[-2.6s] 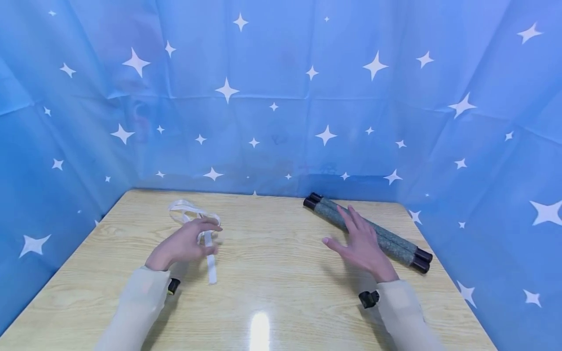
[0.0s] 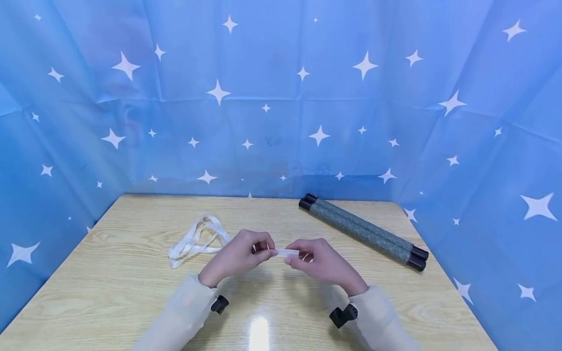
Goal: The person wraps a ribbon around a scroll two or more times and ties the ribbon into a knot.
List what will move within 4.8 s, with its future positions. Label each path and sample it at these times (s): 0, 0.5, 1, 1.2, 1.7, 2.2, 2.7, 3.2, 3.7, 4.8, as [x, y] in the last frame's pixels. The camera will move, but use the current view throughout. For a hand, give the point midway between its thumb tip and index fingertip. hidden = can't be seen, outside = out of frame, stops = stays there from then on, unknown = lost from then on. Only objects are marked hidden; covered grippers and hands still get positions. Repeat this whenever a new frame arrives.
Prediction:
white ribbon: [207, 246] [204, 247] [203, 235] [260, 239] [242, 231] [232, 228] [230, 225] [228, 231] [233, 247] [243, 252]
left hand: [281, 256] [278, 258] [264, 252] [256, 246] [237, 236] [219, 231] [200, 229] [185, 234] [196, 247] [205, 254]
right hand: [291, 256] [293, 257] [305, 248] [314, 244] [330, 236] [336, 233] [348, 232] [361, 238] [370, 252] [377, 232]

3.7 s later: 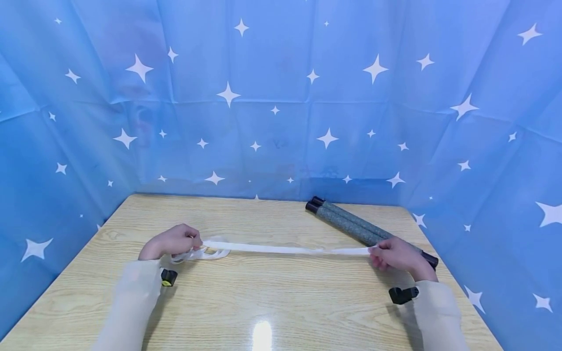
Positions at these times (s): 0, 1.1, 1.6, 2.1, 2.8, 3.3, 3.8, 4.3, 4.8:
white ribbon: [241, 248] [251, 253] stops
green rolled scroll with dark ends: [371, 234] [371, 234] [371, 234] [365, 232] [369, 233] [355, 236] [321, 245] [290, 250] [277, 258]
right hand: [378, 256] [385, 236] [366, 222] [362, 227] [365, 228] [354, 235] [322, 237] [290, 240] [276, 248]

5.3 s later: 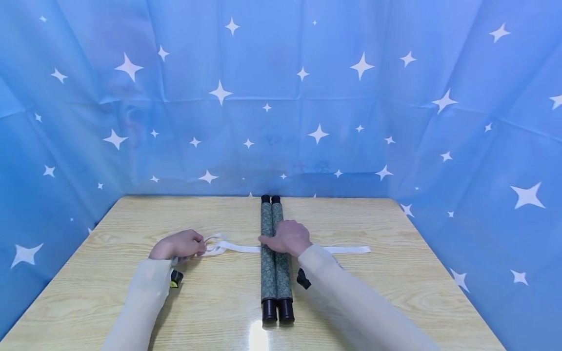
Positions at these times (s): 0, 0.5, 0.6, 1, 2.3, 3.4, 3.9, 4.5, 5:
left hand: [209, 251] [209, 240] [211, 235] [243, 234] [231, 255] [186, 242] [158, 243] [99, 232] [110, 235]
right hand: [276, 243] [300, 228] [304, 230] [313, 243] [331, 242] [395, 223] [425, 214] [458, 213] [429, 223]

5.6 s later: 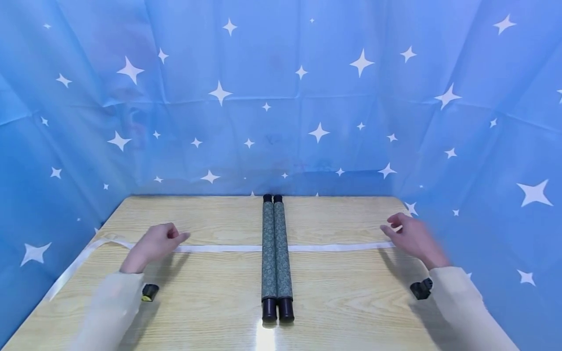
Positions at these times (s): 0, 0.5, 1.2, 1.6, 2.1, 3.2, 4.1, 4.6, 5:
white ribbon: [260, 249] [260, 249] [259, 247] [260, 248] [260, 246] [268, 213] [279, 220] [280, 224] [278, 228]
left hand: [190, 240] [220, 248] [227, 247] [229, 239] [239, 221] [278, 216] [288, 230] [281, 227] [277, 223]
right hand: [391, 225] [361, 242] [352, 245] [347, 235] [339, 218] [297, 208] [282, 225] [297, 226] [320, 210]

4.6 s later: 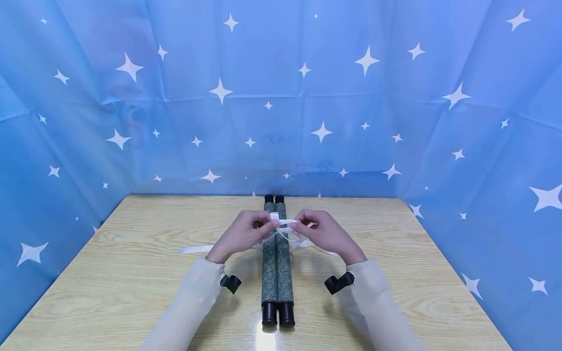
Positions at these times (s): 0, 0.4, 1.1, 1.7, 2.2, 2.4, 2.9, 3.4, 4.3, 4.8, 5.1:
left hand: [282, 230] [278, 225] [280, 221] [282, 223] [287, 225] [286, 224] [281, 221] [264, 215] [226, 209] [205, 215] [190, 215]
right hand: [299, 228] [323, 212] [301, 262] [285, 233] [289, 232] [288, 233] [299, 231] [320, 229] [360, 223] [377, 225] [386, 227]

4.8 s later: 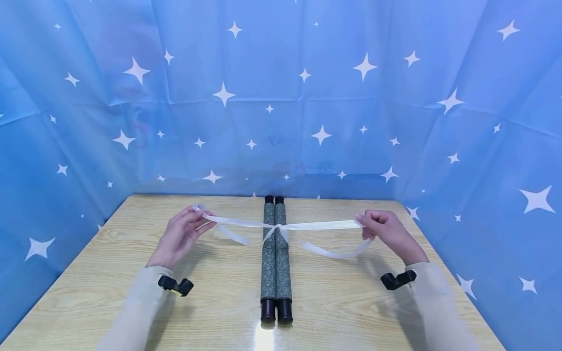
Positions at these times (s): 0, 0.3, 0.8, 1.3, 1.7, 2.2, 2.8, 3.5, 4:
white ribbon: [278, 227] [277, 234] [276, 240] stops
left hand: [208, 213] [193, 213] [178, 218] [173, 229] [173, 237] [138, 230] [110, 231] [213, 242] [237, 254]
right hand: [373, 225] [382, 227] [386, 232] [387, 237] [386, 242] [407, 232] [419, 233] [384, 239] [367, 253]

